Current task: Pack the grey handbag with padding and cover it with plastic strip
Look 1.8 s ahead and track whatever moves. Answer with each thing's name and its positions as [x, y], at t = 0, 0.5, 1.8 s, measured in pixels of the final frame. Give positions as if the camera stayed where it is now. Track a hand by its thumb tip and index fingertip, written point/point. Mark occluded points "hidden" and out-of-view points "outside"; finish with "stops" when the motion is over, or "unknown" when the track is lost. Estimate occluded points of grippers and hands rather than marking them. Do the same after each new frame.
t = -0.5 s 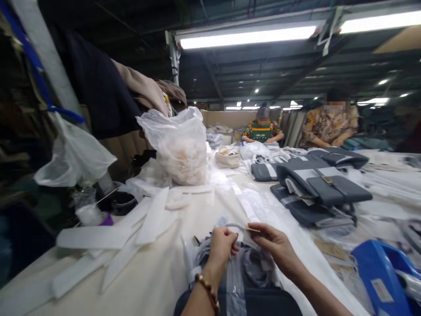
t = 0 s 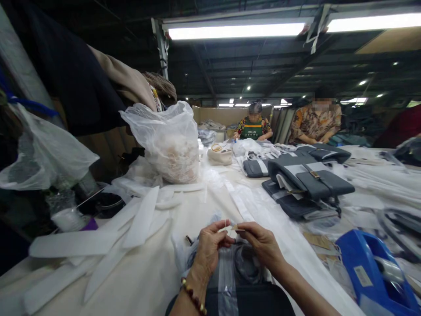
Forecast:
brown paper hang tag with string: [239, 231] [234, 232] [249, 206]
left hand: [230, 232]/[230, 223] [235, 236]/[234, 224] [226, 242]/[231, 230]
right hand: [240, 232]/[236, 231] [236, 237]/[228, 238] [243, 212]/[245, 217]

